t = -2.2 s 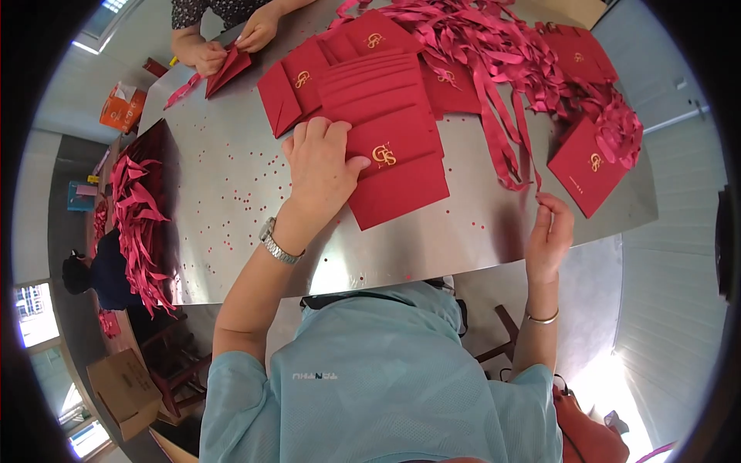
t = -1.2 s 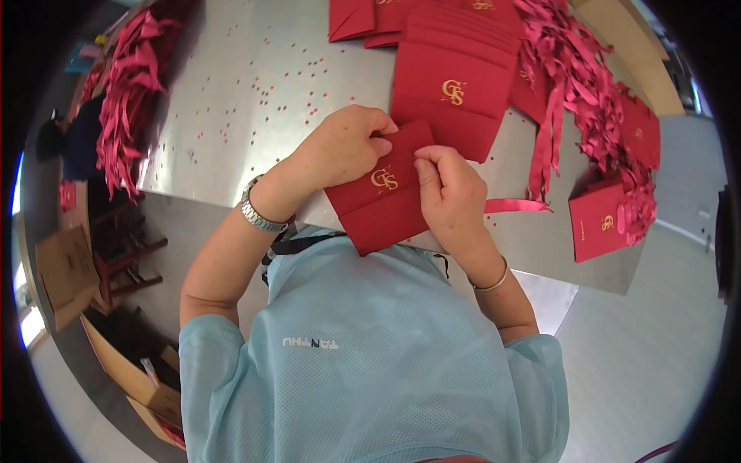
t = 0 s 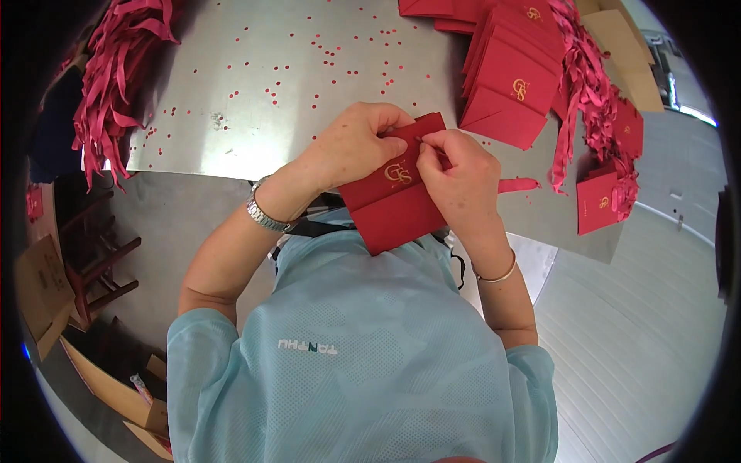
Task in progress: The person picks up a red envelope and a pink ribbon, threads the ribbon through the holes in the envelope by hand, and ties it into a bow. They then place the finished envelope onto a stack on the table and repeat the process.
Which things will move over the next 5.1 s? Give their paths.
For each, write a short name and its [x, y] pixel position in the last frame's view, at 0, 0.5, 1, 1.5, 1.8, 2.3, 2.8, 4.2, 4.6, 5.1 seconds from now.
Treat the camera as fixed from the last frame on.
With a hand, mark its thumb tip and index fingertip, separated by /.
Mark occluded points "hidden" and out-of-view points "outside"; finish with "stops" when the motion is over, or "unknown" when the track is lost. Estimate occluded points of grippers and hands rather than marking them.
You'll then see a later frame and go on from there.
red paper gift bag with gold logo: [396, 188] [415, 200] [408, 180] [403, 182] [394, 179] [401, 180] [412, 180] [408, 177] [404, 185] [394, 192]
pink satin ribbon: [516, 184] [525, 188] [441, 133] [434, 135] [425, 132] [423, 129] [429, 132] [462, 128] [437, 131] [447, 134]
left hand: [401, 143]/[409, 136] [419, 137]/[419, 135] [412, 118]/[422, 121] [400, 124]/[406, 125] [390, 120]/[396, 119] [390, 111]/[388, 110] [366, 158]/[367, 140] [358, 151]/[363, 140] [362, 153]/[365, 142] [357, 157]/[362, 150]
right hand: [427, 146]/[431, 144] [437, 138]/[445, 137] [432, 139]/[439, 117] [427, 145]/[428, 119] [420, 146]/[425, 119] [420, 141]/[426, 118] [429, 144]/[432, 117] [427, 167]/[422, 158] [414, 164]/[415, 158] [393, 163]/[395, 157]

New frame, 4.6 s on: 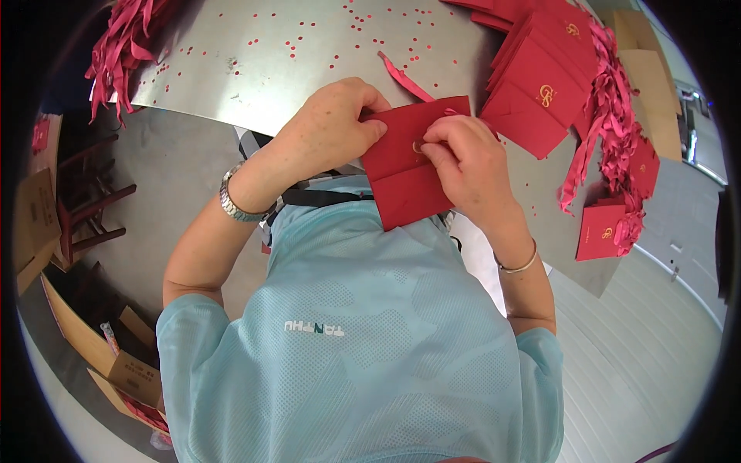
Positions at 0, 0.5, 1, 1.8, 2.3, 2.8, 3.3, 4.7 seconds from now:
red paper gift bag with gold logo: [411, 164] [401, 169] [398, 169] [396, 182] [391, 173] [406, 149] [402, 150] [397, 149]
pink satin ribbon: [456, 115] [465, 119] [462, 116] [464, 115] [463, 121] [401, 162] [402, 137] [367, 36]
left hand: [374, 124]/[378, 114] [367, 126]/[374, 120] [367, 123]/[379, 119] [370, 122]/[374, 115] [374, 114]/[382, 112] [351, 113]/[358, 110] [321, 53]/[325, 46] [398, 95]/[412, 74]
right hand: [425, 144]/[428, 138] [404, 138]/[407, 133] [404, 134]/[404, 128] [394, 129]/[394, 110] [381, 133]/[392, 123] [418, 191]/[426, 158] [418, 183]/[475, 122] [434, 181]/[460, 139]

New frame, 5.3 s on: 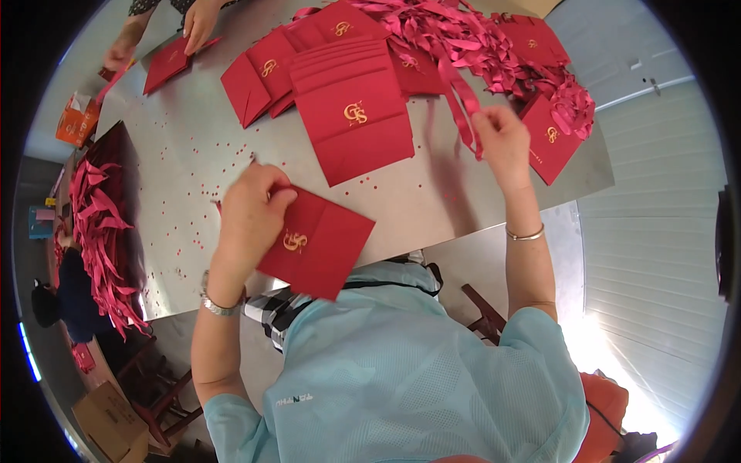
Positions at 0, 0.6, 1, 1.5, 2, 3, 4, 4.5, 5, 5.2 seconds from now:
red paper gift bag with gold logo: [315, 243] [287, 218] [298, 220] [304, 213] [312, 222] [307, 256] [311, 257] stops
pink satin ribbon: [233, 203] [240, 204] [238, 161] [240, 154] [239, 184] [243, 203] [240, 200] [240, 199] [244, 205] [248, 206]
pink satin ribbon: [463, 98] [356, 213] [344, 217] [371, 230] [425, 160] [347, 186] [328, 196] [328, 205] [336, 188] [349, 185]
left hand: [286, 192]/[280, 183] [215, 250]/[217, 242] [258, 207]/[259, 197] [274, 191]/[265, 179] [284, 200]/[276, 188] [275, 228]/[285, 219] [279, 232]/[280, 218] [283, 233]/[283, 217] [278, 230]/[277, 218] [275, 225]/[283, 212]
right hand: [475, 116]/[479, 115] [410, 211]/[406, 204] [376, 209]/[367, 208] [402, 188]/[402, 185] [429, 91]/[426, 86] [297, 221]/[296, 214] [294, 221]/[296, 220] [292, 223]/[288, 218] [282, 213]/[281, 202] [284, 220]/[281, 207]

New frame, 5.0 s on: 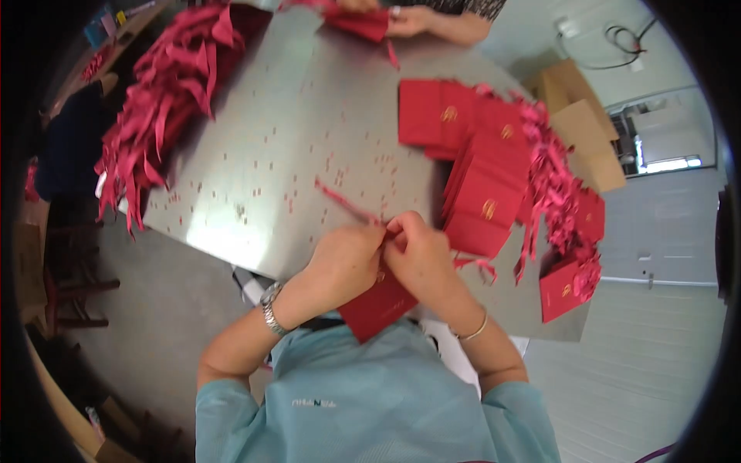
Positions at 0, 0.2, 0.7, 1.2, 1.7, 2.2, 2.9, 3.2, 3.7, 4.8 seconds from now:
red paper gift bag with gold logo: [377, 296] [374, 295] [371, 296] [376, 295] [380, 292] [379, 293] [364, 308] [360, 312] stops
pink satin ribbon: [345, 203] [347, 206] [334, 201] [356, 205] [355, 207] [355, 208] [357, 211] [356, 213] [353, 209] [349, 212]
pink satin ribbon: [475, 265] [477, 266] [477, 265] [393, 257] [420, 268] [430, 276] [397, 259] stops
left hand: [374, 252]/[377, 240] [371, 245]/[382, 238] [359, 246]/[362, 244] [314, 242]/[327, 215] [337, 278]/[332, 260] [334, 281]/[331, 264] [336, 280]/[337, 273] [334, 283]/[335, 275] [331, 279]/[330, 271] [332, 282]/[327, 275]
right hand: [389, 242]/[393, 231] [385, 248]/[390, 235] [382, 259]/[388, 242] [389, 262]/[390, 235] [475, 322]/[468, 287] [509, 318]/[494, 298] [360, 290]/[365, 287] [353, 285]/[362, 287] stops

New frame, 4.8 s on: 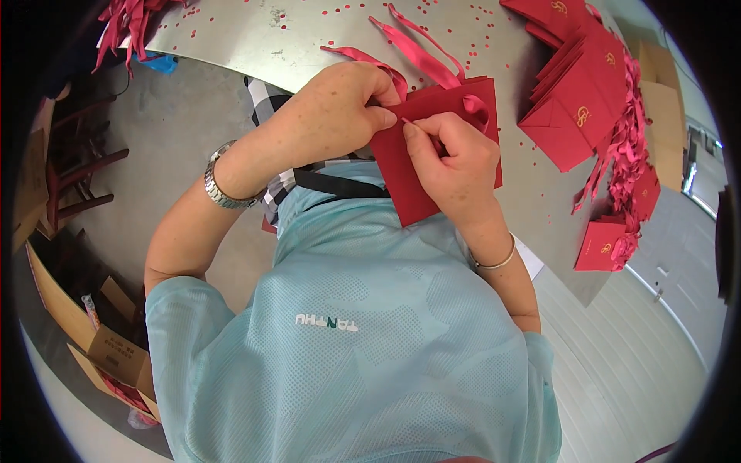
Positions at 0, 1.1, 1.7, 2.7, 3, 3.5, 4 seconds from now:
red paper gift bag with gold logo: [408, 164] [416, 173] [442, 146] [442, 144] [429, 144] [440, 143] [612, 241]
pink satin ribbon: [431, 41] [440, 56] [422, 43] [415, 40] [409, 41] [415, 39] hidden
pink satin ribbon: [476, 106] [478, 117] [467, 164] [418, 102] [410, 103] [401, 89] [627, 237]
left hand: [384, 119]/[379, 110] [390, 122]/[402, 120] [378, 110]/[389, 106] [390, 95]/[393, 87] [362, 84]/[370, 81] [359, 143]/[355, 140] [479, 170]/[483, 117]
right hand: [409, 127]/[421, 135] [392, 140]/[421, 127] [464, 180]/[507, 142] [449, 180]/[480, 139] [448, 180]/[476, 140] [434, 168]/[472, 131] [598, 254]/[601, 251]

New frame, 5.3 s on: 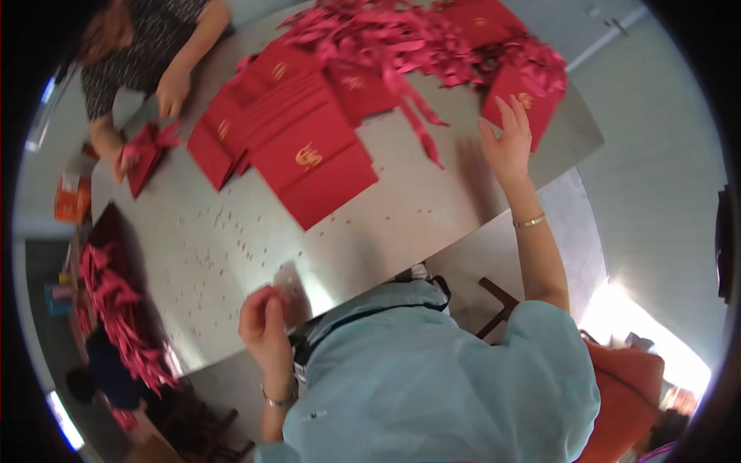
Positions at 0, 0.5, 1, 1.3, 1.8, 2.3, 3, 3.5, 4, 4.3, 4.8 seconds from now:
red paper gift bag with gold logo: [315, 166] [320, 175] [297, 245] [314, 272] [324, 289] [327, 291] [326, 292] [326, 293] [331, 297] [325, 299] [317, 306]
pink satin ribbon: [415, 122] [401, 111] [403, 134] [374, 179] [361, 188] [362, 186] [351, 192] [346, 199] [353, 192] [343, 196] [340, 204]
left hand: [272, 299]/[269, 287] [295, 166]/[282, 140] [261, 228]/[253, 211] [280, 255]/[280, 241] [296, 260]/[302, 250] [298, 263]/[304, 251] [299, 265]/[305, 251] [300, 268]/[309, 255] [299, 268]/[303, 251] [291, 271]/[296, 260] [294, 268]/[298, 263]
right hand: [476, 126]/[492, 100] [443, 165]/[426, 162] [430, 202]/[423, 198] [335, 243]/[333, 242] [312, 255]/[323, 249] [312, 254]/[323, 251] [317, 259]/[325, 255] [312, 263]/[325, 256] [308, 258]/[324, 252] [302, 261]/[307, 245] [303, 281]/[304, 255]

